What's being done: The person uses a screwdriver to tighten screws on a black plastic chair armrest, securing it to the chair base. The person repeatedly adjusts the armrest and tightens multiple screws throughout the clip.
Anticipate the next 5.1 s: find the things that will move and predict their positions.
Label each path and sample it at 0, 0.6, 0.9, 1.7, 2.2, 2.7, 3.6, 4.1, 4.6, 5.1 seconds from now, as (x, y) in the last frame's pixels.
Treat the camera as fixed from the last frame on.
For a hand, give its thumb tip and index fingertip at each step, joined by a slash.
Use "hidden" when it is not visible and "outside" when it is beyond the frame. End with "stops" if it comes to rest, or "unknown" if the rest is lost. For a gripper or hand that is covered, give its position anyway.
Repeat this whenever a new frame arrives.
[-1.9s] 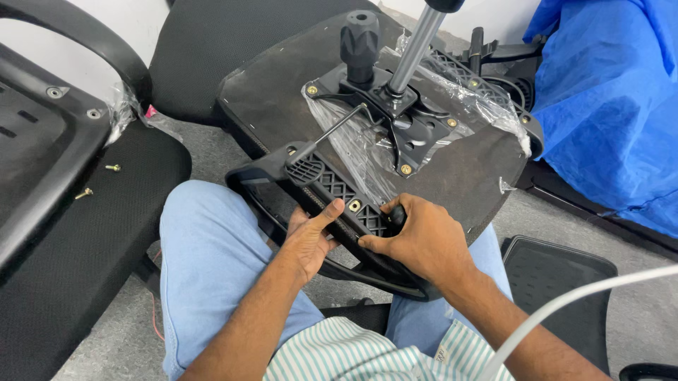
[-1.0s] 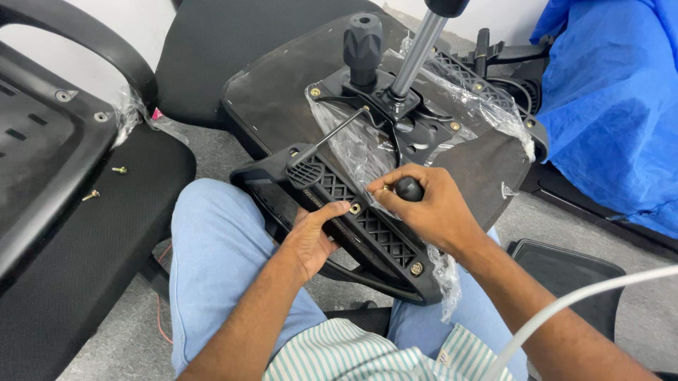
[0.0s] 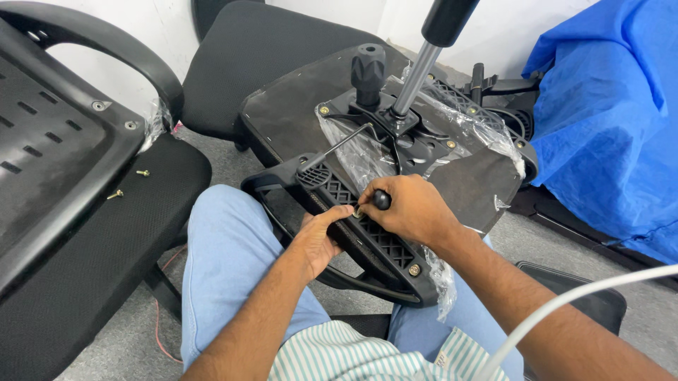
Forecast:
black-handled screwdriver: (381, 200) (372, 203) (375, 204) (391, 188) (399, 143) (411, 131) (409, 144) (394, 152) (388, 155) (381, 158)
left hand: (349, 209)/(344, 205) (349, 209)/(350, 208) (349, 209)/(349, 208) (350, 210)/(351, 208) (351, 209)/(344, 212) (369, 224)/(353, 195) (393, 219)/(364, 196) (391, 218)/(364, 195) (361, 215)/(364, 205) (360, 212)/(367, 205)
right hand: (366, 210)/(365, 204) (358, 217)/(363, 208) (356, 217)/(363, 208) (377, 200)/(365, 172) (389, 155)/(397, 103) (409, 145)/(422, 71) (404, 160)/(419, 88) (385, 165)/(397, 99) (377, 169)/(388, 111) (377, 171)/(380, 110)

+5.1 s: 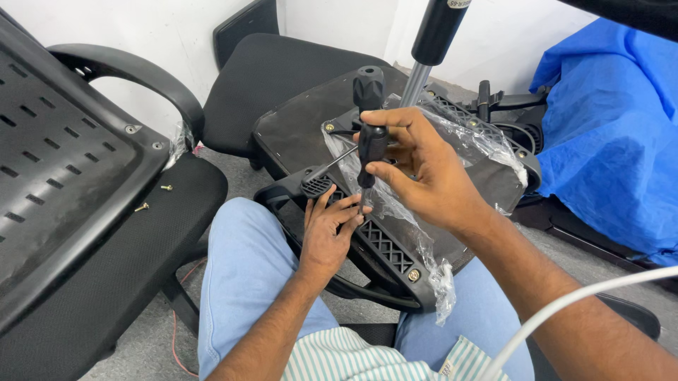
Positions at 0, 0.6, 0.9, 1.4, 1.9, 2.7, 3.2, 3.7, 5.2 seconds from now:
right hand: (366, 170)/(367, 118) (376, 166)/(378, 118) (365, 165)/(387, 123) (360, 168)/(390, 123) (373, 164)/(377, 115) (357, 166)/(377, 125) (365, 163)/(372, 122) (369, 166)/(378, 120) (372, 164)/(382, 125)

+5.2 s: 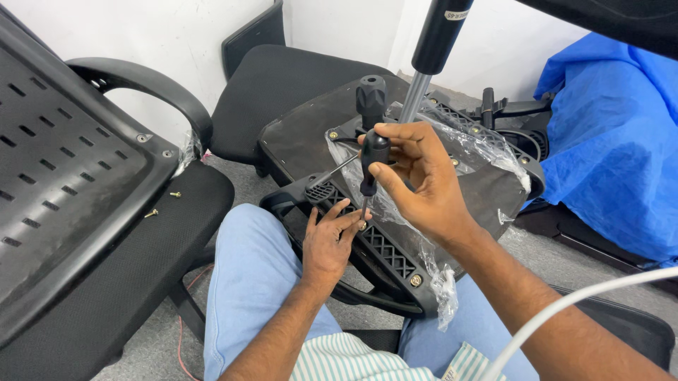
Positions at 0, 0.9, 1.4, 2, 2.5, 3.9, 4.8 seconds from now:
left hand: (364, 222)/(369, 217) (371, 219)/(372, 212) (374, 206)/(372, 200) (381, 195)/(368, 160) (376, 181)/(376, 164) (385, 177)/(375, 169) (394, 181)/(373, 177)
right hand: (371, 171)/(380, 133) (367, 177)/(374, 126) (380, 163)/(383, 125) (362, 172)/(382, 127) (368, 164)/(386, 129) (376, 165)/(368, 119) (391, 164)/(369, 120)

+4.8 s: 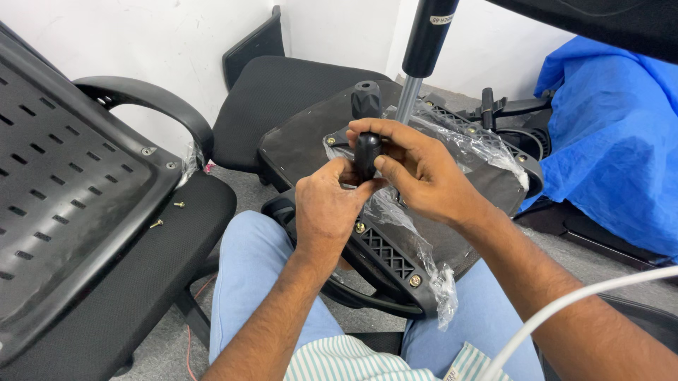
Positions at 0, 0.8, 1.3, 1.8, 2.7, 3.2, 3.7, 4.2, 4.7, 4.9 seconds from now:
left hand: (386, 183)/(366, 179) (383, 180)/(375, 169) (378, 182)/(377, 172) (372, 179)/(370, 168) (368, 188)/(371, 175) (377, 185)/(366, 176) (382, 186)/(366, 174) (372, 190)/(372, 169) (377, 189)/(369, 180) (380, 191)/(366, 179)
right hand: (381, 165)/(357, 124) (355, 165)/(382, 135) (365, 166)/(381, 136) (375, 166)/(361, 127) (361, 170)/(361, 133) (373, 171)/(363, 137) (358, 171)/(381, 142) (364, 172)/(376, 132) (368, 170)/(359, 128) (364, 174)/(360, 132)

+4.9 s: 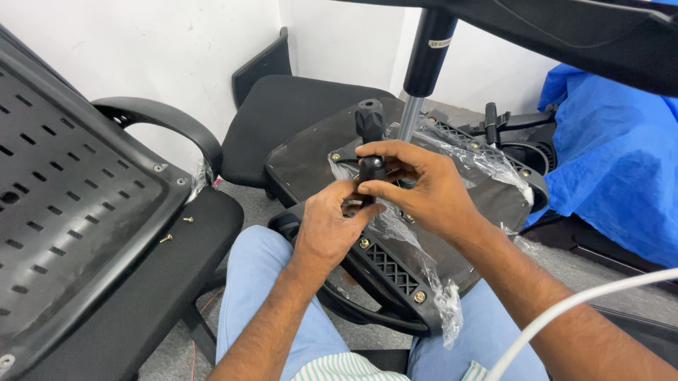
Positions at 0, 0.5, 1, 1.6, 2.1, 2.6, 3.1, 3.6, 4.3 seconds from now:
left hand: (382, 208)/(368, 196) (378, 206)/(371, 193) (380, 207)/(374, 201) (379, 205)/(371, 196) (377, 211)/(361, 205) (380, 212)/(363, 202) (368, 208)/(367, 199) stops
right hand: (365, 191)/(361, 151) (372, 189)/(365, 153) (372, 185)/(356, 149) (370, 181)/(359, 143) (359, 193)/(367, 161) (357, 190)/(376, 162) (363, 192)/(366, 160) (366, 191)/(352, 152) (365, 192)/(355, 151)

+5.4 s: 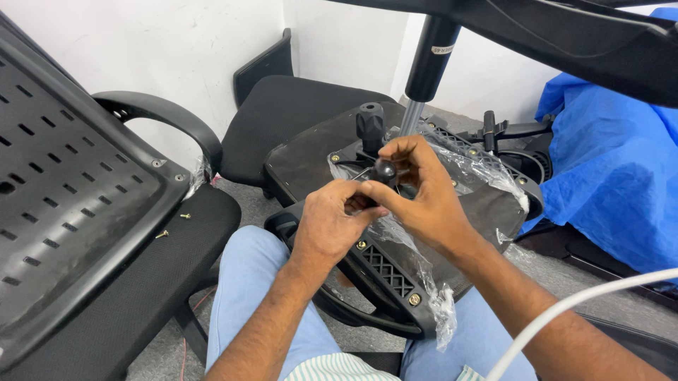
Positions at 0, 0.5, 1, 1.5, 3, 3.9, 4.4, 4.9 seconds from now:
black-handled screwdriver: (381, 177) (378, 179) (379, 179) (376, 180) (367, 184) (372, 179) (371, 190) (367, 189)
left hand: (387, 212)/(370, 196) (385, 212)/(375, 182) (377, 202)/(378, 177) (378, 202)/(377, 179) (380, 206)/(361, 184) (383, 202)/(371, 192) (345, 222)/(347, 217) (355, 245)/(363, 249)
right hand: (364, 188)/(381, 154) (366, 192)/(381, 160) (375, 190)/(377, 155) (379, 191)/(372, 148) (377, 193)/(354, 170) (353, 195)/(368, 164) (362, 198)/(374, 160) (360, 194)/(368, 153)

